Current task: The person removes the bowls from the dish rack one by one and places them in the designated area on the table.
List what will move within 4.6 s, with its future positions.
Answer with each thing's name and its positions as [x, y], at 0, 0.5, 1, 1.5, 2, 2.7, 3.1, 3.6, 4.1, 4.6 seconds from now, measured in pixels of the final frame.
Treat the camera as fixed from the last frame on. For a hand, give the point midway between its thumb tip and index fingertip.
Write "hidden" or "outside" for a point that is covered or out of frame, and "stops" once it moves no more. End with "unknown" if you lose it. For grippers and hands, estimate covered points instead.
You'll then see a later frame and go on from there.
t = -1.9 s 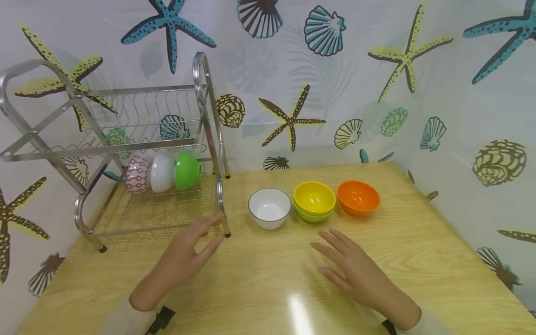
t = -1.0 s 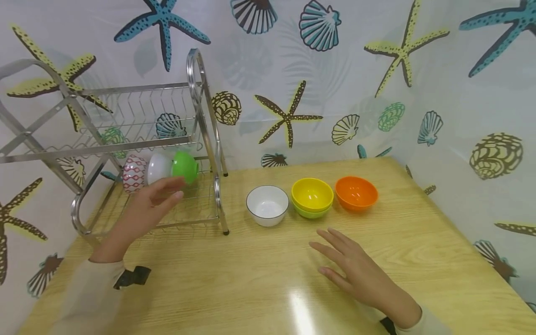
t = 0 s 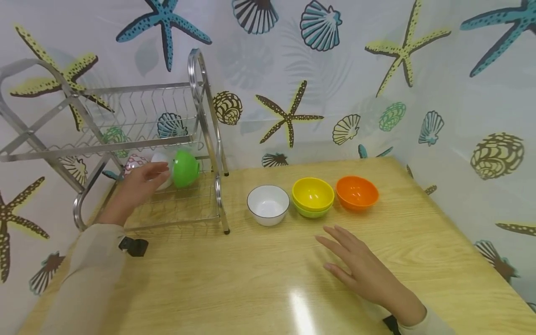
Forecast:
left hand: [175, 167] [179, 168] [179, 167] [184, 171] [182, 174] [179, 177] [180, 177] [182, 174] stops

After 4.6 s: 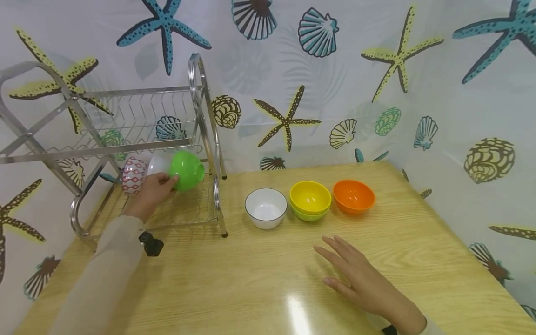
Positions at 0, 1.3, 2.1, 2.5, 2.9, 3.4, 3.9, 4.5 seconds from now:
green plastic bowl: [186, 170] [185, 180] [177, 189] [176, 194] [173, 199] [171, 204] [173, 210] [200, 223]
left hand: [182, 177] [180, 189] [173, 198] [171, 203] [167, 209] [164, 216] [163, 223] [185, 229]

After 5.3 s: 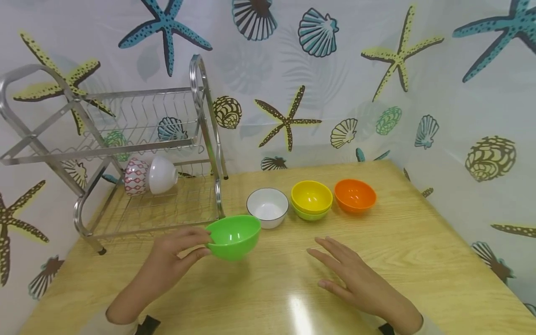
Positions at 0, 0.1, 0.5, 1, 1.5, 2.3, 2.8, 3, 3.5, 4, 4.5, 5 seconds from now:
green plastic bowl: [233, 236] [237, 237] [250, 237] [265, 243] [279, 252] [286, 256] [288, 258] [287, 258] [287, 256] [297, 242] [318, 225] [342, 205]
left hand: [218, 245] [221, 246] [233, 248] [250, 254] [264, 263] [271, 268] [271, 270] [271, 271] [271, 270] [268, 252] [252, 239] [239, 235]

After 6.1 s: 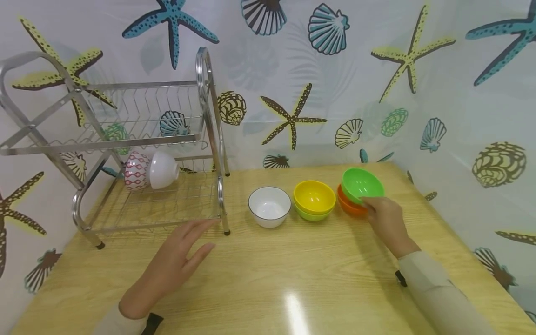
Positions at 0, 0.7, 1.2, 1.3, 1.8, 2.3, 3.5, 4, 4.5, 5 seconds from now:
left hand: [220, 229] [215, 226] [213, 225] [213, 224] [216, 226] [212, 221] [173, 174] [157, 160] [155, 163] unknown
right hand: [359, 201] [358, 205] [357, 206] [357, 206] [344, 206] [331, 224] [317, 246] unknown

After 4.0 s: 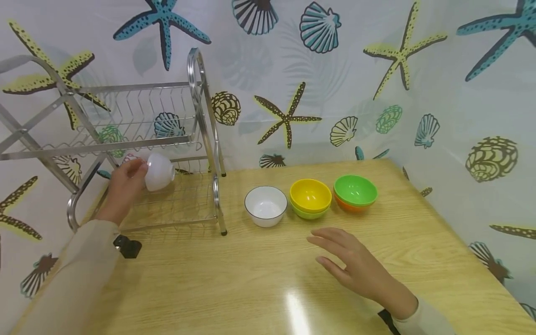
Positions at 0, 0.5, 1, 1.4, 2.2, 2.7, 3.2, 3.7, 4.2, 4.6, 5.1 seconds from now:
plain white bowl: [159, 171] [159, 171] [159, 170] [159, 169] [160, 171] [161, 171] [161, 173] [162, 181] [165, 185] [166, 193] [181, 207]

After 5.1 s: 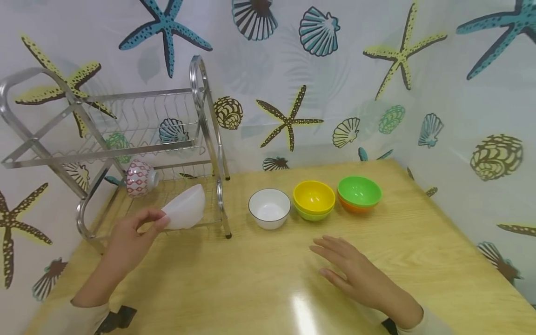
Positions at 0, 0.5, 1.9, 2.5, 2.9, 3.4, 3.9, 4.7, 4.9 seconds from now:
plain white bowl: [184, 209] [217, 228] [279, 259] [284, 263] [283, 263] [281, 264] [289, 255] [355, 182] [360, 182]
left hand: [174, 216] [207, 241] [266, 272] [268, 277] [268, 277] [266, 279] [260, 261] [227, 249] [218, 247]
right hand: [314, 255] [312, 256] [299, 272] [304, 278] [304, 278] [303, 277] [310, 268] [357, 201] [360, 197]

